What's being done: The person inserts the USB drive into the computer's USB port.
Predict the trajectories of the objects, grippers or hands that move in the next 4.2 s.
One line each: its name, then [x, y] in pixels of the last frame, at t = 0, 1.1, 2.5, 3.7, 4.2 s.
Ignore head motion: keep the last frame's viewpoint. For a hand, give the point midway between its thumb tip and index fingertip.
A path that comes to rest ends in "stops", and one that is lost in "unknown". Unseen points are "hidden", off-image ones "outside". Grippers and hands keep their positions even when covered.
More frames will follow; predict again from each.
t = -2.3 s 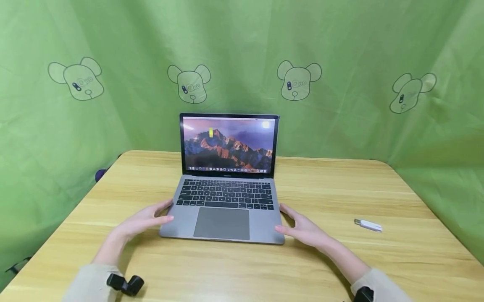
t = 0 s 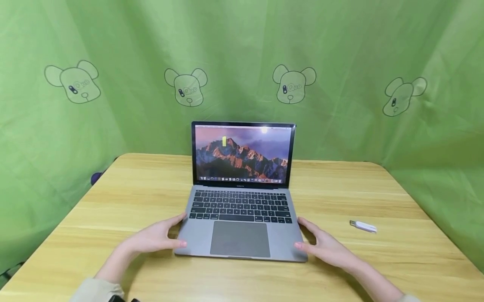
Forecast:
white USB drive: [363, 226] hidden [356, 219] [314, 198] [305, 198]
left hand: [199, 225] [205, 233] [204, 238] stops
right hand: [308, 228] [361, 211] [364, 218] [323, 198] [314, 197]

